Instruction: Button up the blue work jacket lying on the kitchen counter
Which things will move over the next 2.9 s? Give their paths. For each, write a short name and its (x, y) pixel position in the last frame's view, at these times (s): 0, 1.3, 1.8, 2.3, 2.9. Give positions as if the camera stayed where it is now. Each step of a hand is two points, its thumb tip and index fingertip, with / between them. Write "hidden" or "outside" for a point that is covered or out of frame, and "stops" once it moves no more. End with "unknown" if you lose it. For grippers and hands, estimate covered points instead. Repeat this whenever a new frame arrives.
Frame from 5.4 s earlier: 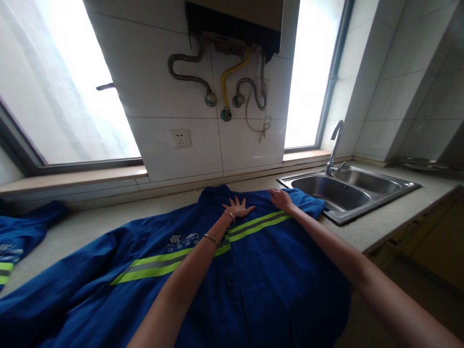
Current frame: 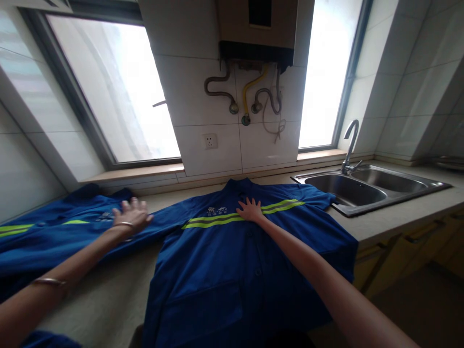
blue work jacket with reflective stripes: (250, 247) (249, 239) (247, 234) (245, 229) (245, 229)
left hand: (161, 214)/(153, 205) (220, 207)/(220, 201) (220, 202)/(219, 197) (219, 199)/(218, 194) (218, 198)/(216, 191)
right hand: (237, 209)/(240, 202) (249, 199)/(254, 192) (247, 194)/(251, 189) (245, 191)/(250, 186) (251, 183)/(253, 186)

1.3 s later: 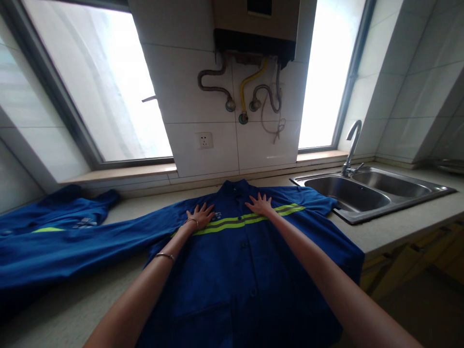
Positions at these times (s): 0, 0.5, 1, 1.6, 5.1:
blue work jacket with reflective stripes: (244, 249) (242, 244) (241, 238) (240, 237) (247, 254)
left hand: (214, 212)/(213, 205) (214, 207)/(213, 201) (213, 203)/(213, 197) (212, 202)/(210, 194) (182, 274)/(167, 285)
right hand: (246, 203)/(251, 196) (243, 198)/(248, 192) (242, 195)/(247, 189) (248, 186)/(250, 189) (371, 304)/(366, 306)

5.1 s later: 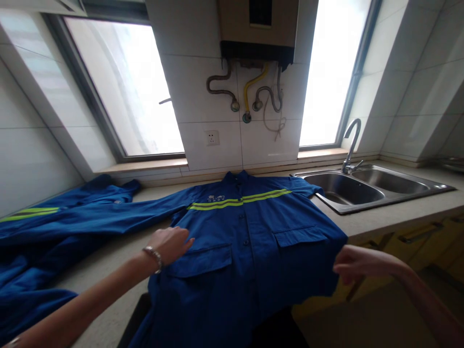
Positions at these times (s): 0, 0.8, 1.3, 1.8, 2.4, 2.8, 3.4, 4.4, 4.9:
left hand: (193, 239)/(183, 246) (237, 204)/(234, 199) (240, 201)/(241, 196) (239, 200)/(241, 199) (236, 197)/(234, 199) (236, 199)/(237, 198) (237, 200)/(239, 196) (245, 197)/(244, 200) (243, 203)/(242, 205)
right hand: (333, 264)/(333, 268) (241, 207)/(243, 199) (245, 197)/(246, 198) (244, 195)/(245, 195) (240, 197)/(244, 195) (249, 194)/(247, 195) (252, 193)/(250, 188) (250, 193)/(241, 189) (246, 198)/(243, 197)

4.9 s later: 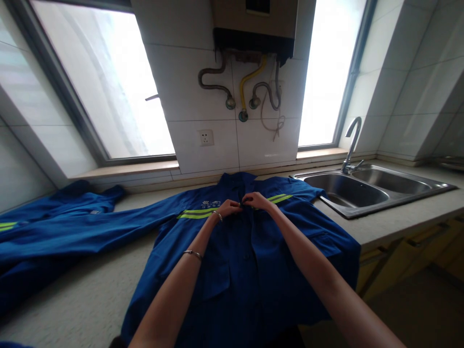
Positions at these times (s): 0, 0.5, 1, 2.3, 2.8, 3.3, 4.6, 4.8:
left hand: (242, 210)/(241, 212) (235, 206)/(235, 207) (238, 204)/(240, 205) (241, 207)/(236, 200) (239, 207)/(235, 201) (238, 207)/(235, 202) (241, 206)/(240, 200) (243, 209)/(243, 209)

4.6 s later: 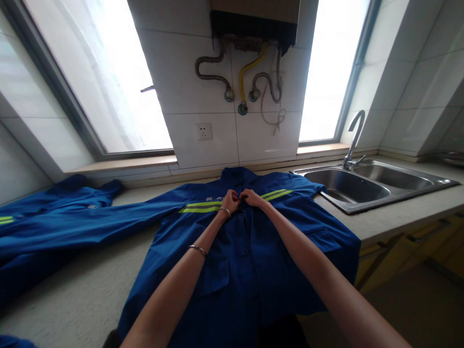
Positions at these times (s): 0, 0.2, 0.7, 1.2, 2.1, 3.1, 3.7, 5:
right hand: (246, 199)/(239, 200) (245, 199)/(240, 202) (246, 197)/(239, 198) (247, 195)/(240, 197) (244, 200)/(240, 196) (245, 199)/(239, 198) (242, 199)/(240, 200) (244, 199)/(246, 191)

